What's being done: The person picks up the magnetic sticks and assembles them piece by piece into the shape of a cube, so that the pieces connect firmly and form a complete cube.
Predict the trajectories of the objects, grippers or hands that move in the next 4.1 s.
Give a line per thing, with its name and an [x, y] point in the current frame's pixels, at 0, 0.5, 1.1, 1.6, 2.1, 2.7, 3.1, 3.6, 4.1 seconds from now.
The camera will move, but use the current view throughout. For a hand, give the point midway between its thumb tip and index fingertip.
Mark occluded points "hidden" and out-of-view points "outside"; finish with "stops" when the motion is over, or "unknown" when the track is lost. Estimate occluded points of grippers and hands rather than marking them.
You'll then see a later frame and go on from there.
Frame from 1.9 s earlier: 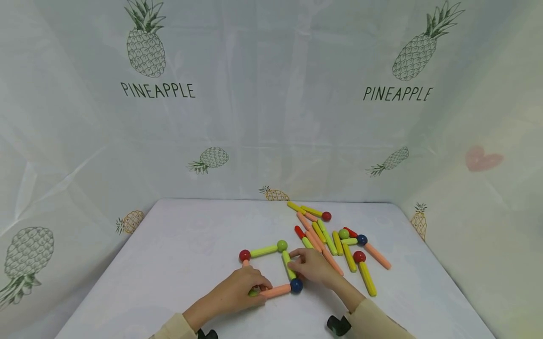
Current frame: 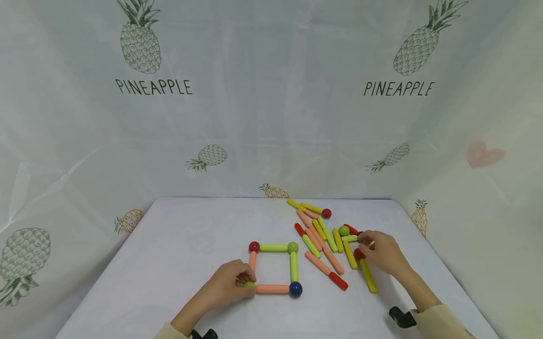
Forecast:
short lime green stick: [350, 238] [350, 238] [349, 237] [348, 239] [343, 229] [275, 251] [266, 255] stops
left hand: [255, 292] [254, 292] [253, 291] [253, 291] [253, 291] [254, 293] [254, 294] [253, 293] [251, 258]
right hand: [361, 246] [357, 242] [349, 240] [347, 243] [341, 235] [276, 256] [266, 260] stops

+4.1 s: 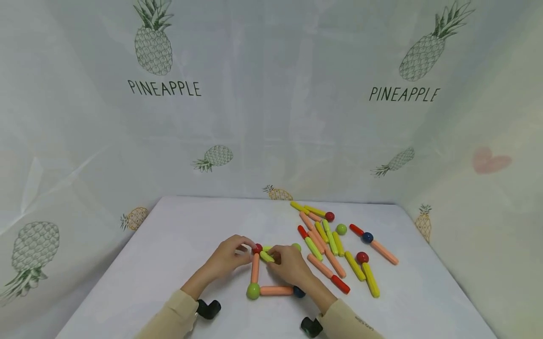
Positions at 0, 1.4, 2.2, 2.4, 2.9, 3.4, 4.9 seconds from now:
long pink stick: [335, 264] [335, 264] [334, 260] [334, 260] [334, 261] [286, 272] [291, 261]
left hand: [254, 258] [266, 263] stops
right hand: [268, 263] [283, 261] [333, 263] [332, 263] [329, 261] [286, 275] [289, 265]

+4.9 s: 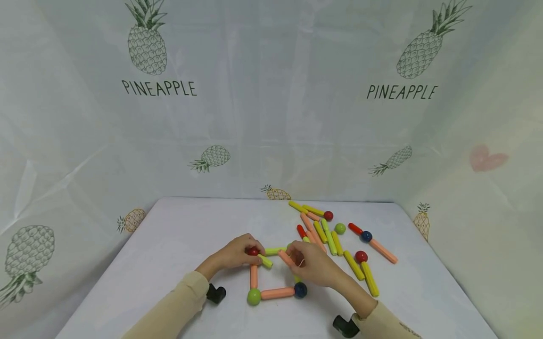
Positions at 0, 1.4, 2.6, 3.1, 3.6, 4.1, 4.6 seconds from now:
magnetic stick-and-ball square frame: [275, 273] [274, 272] [274, 272] [276, 271] [278, 266] stops
short lime green stick: [266, 262] [265, 261] [264, 261] [265, 260] [267, 254] stops
long pink stick: [289, 262] [288, 271] [282, 275] [283, 274] [285, 270] [284, 266] [281, 265]
left hand: [264, 262] [264, 262] [263, 261] [257, 256] [257, 285] stops
right hand: [288, 266] [288, 276] [281, 281] [283, 279] [283, 273] [284, 269] [347, 264]

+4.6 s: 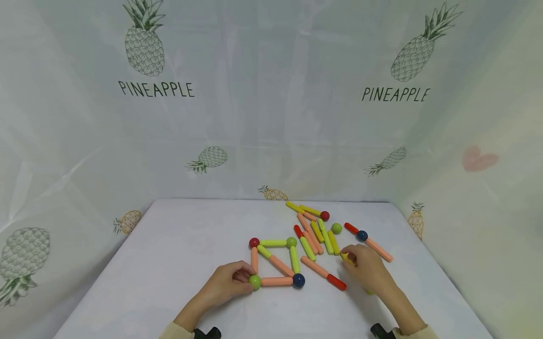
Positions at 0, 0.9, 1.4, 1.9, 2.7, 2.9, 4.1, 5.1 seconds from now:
long yellow stick: [347, 259] [327, 253] [281, 256] [262, 264] stops
right hand: [344, 263] [328, 257] [283, 260] [263, 267] [263, 271] [264, 270] [344, 258] [356, 262]

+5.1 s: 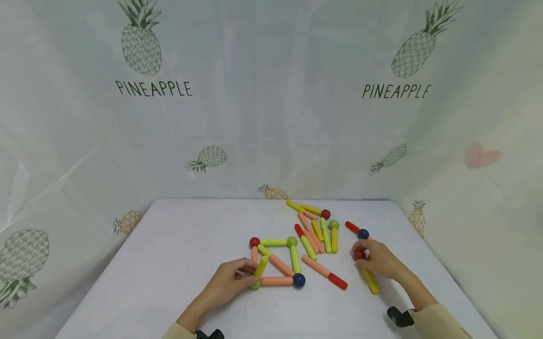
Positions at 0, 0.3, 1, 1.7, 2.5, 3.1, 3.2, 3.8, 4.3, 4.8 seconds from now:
red magnetic ball: [359, 254] [358, 252] [353, 252] [352, 246] [333, 239] [274, 252] [272, 252] [268, 251] [264, 250] [262, 251]
long yellow stick: [370, 279] [370, 276] [369, 274] [362, 270] [364, 268] stops
left hand: [259, 278] [258, 278] [259, 278] [259, 278] [259, 279] [259, 278] [259, 279] [258, 278] [251, 261] [260, 254]
right hand: [357, 261] [356, 258] [354, 255] [354, 250] [333, 245] [277, 256] [274, 257] [270, 255] [267, 255] [266, 256]

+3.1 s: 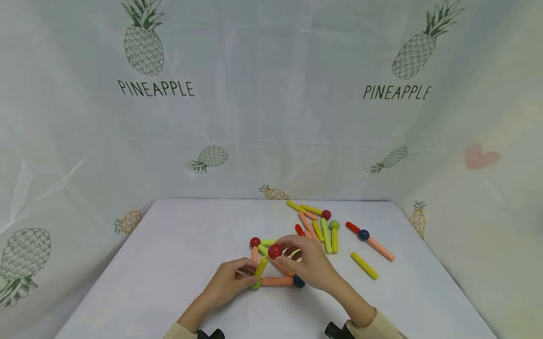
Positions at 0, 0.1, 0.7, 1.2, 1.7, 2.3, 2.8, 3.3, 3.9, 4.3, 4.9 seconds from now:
red magnetic ball: [275, 251] [273, 251] [268, 251] [265, 249] [263, 250] stops
long pink stick: hidden hidden hidden hidden hidden hidden [316, 266] [318, 268] [321, 264] [312, 254] [286, 250]
left hand: [259, 278] [259, 278] [258, 278] [251, 260] [260, 253] stops
right hand: [277, 256] [275, 256] [271, 255] [267, 255] [266, 255] [306, 260] [327, 273] [328, 276] [330, 268] [321, 261] [295, 257]

